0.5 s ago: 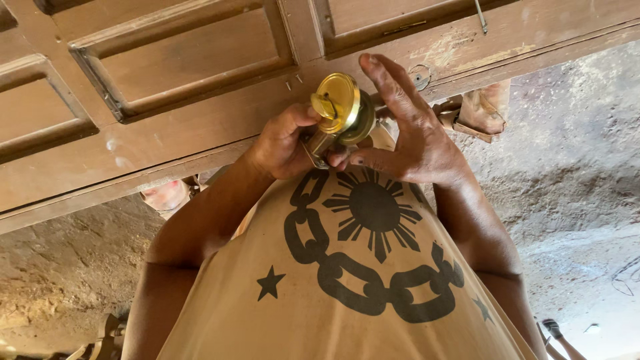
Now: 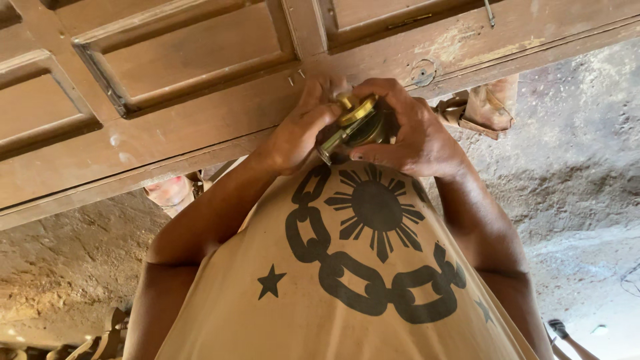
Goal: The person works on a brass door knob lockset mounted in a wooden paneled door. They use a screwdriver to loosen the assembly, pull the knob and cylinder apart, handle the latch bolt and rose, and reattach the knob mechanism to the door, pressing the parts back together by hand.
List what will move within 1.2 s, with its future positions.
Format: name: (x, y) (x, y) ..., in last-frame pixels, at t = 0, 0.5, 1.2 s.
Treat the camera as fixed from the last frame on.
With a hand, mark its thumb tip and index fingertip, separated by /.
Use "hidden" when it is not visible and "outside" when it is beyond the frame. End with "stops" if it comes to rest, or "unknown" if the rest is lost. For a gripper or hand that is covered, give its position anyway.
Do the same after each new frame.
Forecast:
brass lockset with key and latch bolt: (357, 124) (350, 122) (349, 86)
left hand: (334, 109)/(345, 80) (352, 112)/(364, 86) (366, 106)/(364, 61)
right hand: (350, 155)/(352, 94) (349, 148)/(374, 60) (385, 118)/(388, 104)

